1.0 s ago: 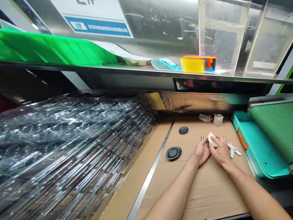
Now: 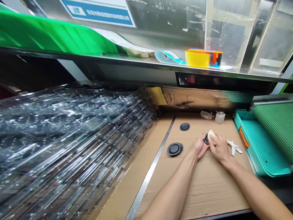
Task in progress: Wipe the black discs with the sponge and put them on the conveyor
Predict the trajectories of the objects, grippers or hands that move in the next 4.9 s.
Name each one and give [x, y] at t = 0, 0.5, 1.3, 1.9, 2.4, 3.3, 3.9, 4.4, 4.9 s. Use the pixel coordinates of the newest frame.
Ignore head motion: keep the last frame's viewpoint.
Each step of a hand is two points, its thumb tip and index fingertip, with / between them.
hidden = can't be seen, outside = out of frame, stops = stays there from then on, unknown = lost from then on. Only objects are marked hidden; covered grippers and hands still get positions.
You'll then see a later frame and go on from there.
black round disc: [207, 139] [206, 138] [208, 140] [206, 141] [202, 137] [212, 146] [214, 147] [215, 149] [210, 145]
cream half-round sponge: [212, 136] [219, 136] [213, 142] [211, 142] [218, 140] [223, 159] stops
small twisted white cloth: [234, 147] [234, 147] [234, 147] [234, 147] [234, 147] [220, 144] hidden hidden [219, 148]
left hand: [205, 134]/[210, 135] [203, 132]/[208, 132] [204, 133]/[211, 133] [204, 134]/[211, 134] [198, 132]/[204, 131] [211, 135]/[219, 146] unknown
right hand: [210, 144]/[207, 140] [217, 138]/[218, 131] [212, 141]/[211, 137] [211, 141]/[211, 136] [216, 139]/[216, 136] [216, 141]/[216, 144] [218, 144]/[217, 148] [219, 145]/[218, 148] [219, 141]/[218, 144]

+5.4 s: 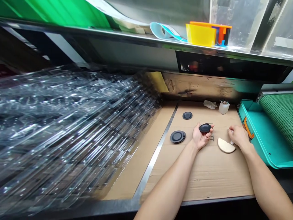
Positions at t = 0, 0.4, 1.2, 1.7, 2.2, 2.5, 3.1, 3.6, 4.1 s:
black round disc: [205, 128] [204, 126] [212, 126] [203, 126] [208, 124] [213, 128] [209, 135] [203, 131] [189, 115]
cream half-round sponge: [226, 146] [221, 137] [210, 128] [219, 130] [219, 131] [220, 129] [219, 131] stops
small twisted white cloth: [232, 141] [234, 140] [239, 138] stops
left hand: [200, 123]/[213, 125] [200, 119]/[209, 119] [206, 122]/[213, 121] [198, 121]/[205, 119] [212, 124]/[203, 115] [218, 132]/[208, 117] [210, 128]/[211, 130] [204, 133]/[206, 120] [188, 120]/[191, 110]
right hand: [230, 129]/[229, 129] [221, 142]/[221, 137] [211, 134]/[209, 129] [217, 134]/[218, 133] [217, 134]/[218, 132] [218, 134]/[218, 131] [218, 134]/[219, 132] stops

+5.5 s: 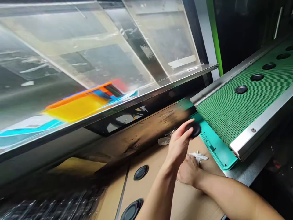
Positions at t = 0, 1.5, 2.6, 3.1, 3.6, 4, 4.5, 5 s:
black round disc: [193, 130] [165, 167] [167, 166] [166, 170] [167, 171] [170, 166] [168, 171] [171, 163]
cream half-round sponge: hidden [164, 160] [172, 158] [170, 168] [169, 165] [172, 155] [169, 162] [169, 169]
left hand: [194, 129]/[194, 121] [161, 161]/[167, 155] [161, 162]/[166, 159] [165, 163]/[170, 159] [165, 163]/[168, 160] [165, 161]/[169, 160] [166, 161]/[169, 161] [166, 162]/[171, 159]
right hand: [176, 172]/[177, 166] [164, 172]/[162, 164] [171, 163]/[170, 150] [166, 170]/[167, 163] [168, 167]/[169, 158] [171, 161]/[174, 154] [170, 165]/[171, 156] [169, 169]/[172, 162]

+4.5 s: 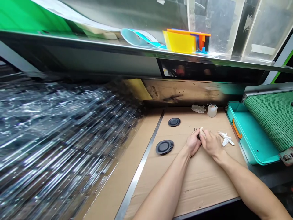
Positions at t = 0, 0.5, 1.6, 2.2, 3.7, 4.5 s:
black round disc: [199, 136] [203, 132] [205, 136] [203, 134] [192, 128] [203, 135]
cream half-round sponge: [202, 130] [200, 135] [213, 153] [213, 153] [201, 155] [208, 161]
small twisted white cloth: [226, 139] [226, 139] [226, 139] [226, 139] [226, 139] [204, 137]
left hand: [200, 128]/[204, 129] [199, 128]/[204, 128] [200, 128]/[208, 129] [198, 128]/[205, 128] [187, 125]/[193, 122] [201, 129]/[206, 127]
right hand: [203, 133]/[204, 127] [202, 135]/[203, 132] [207, 135]/[205, 135] [206, 138]/[204, 139] [200, 155]/[200, 152] [207, 135]/[203, 132]

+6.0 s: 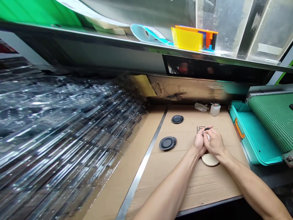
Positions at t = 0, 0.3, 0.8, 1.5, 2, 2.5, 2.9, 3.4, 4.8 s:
black round disc: [207, 130] [206, 132] [203, 130] [200, 128] [206, 129] [204, 131] [203, 130] [198, 127] [207, 139]
cream half-round sponge: [210, 159] [210, 159] [210, 159] [208, 150] [207, 132] [208, 129] [215, 129] [209, 146] [214, 156]
small twisted white cloth: [208, 137] [209, 134] [222, 138] [230, 140] [230, 140] [230, 140] [230, 140] [230, 140] [214, 139]
left hand: [206, 128]/[211, 127] [206, 127]/[211, 127] [199, 125]/[206, 125] [196, 124]/[203, 122] [201, 124]/[208, 123] [201, 125]/[206, 122] [199, 125]/[203, 121] [193, 125]/[196, 120] [207, 129]/[212, 135]
right hand: [207, 132]/[205, 133] [208, 130]/[206, 130] [221, 133]/[221, 135] [211, 154]/[206, 150] [206, 137]/[205, 130] [205, 136]/[205, 130] [212, 132]/[212, 127] [205, 141]/[207, 141] [209, 136]/[208, 135]

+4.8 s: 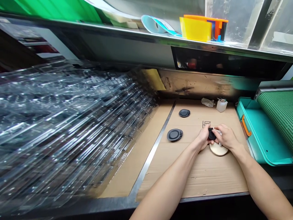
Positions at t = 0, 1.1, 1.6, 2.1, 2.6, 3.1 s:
left hand: [211, 124]/[217, 131] [215, 128]/[218, 137] [214, 127]/[218, 134] [210, 126]/[216, 129] stops
right hand: [214, 131]/[213, 130] [218, 130]/[218, 135] [216, 130]/[215, 132] stops

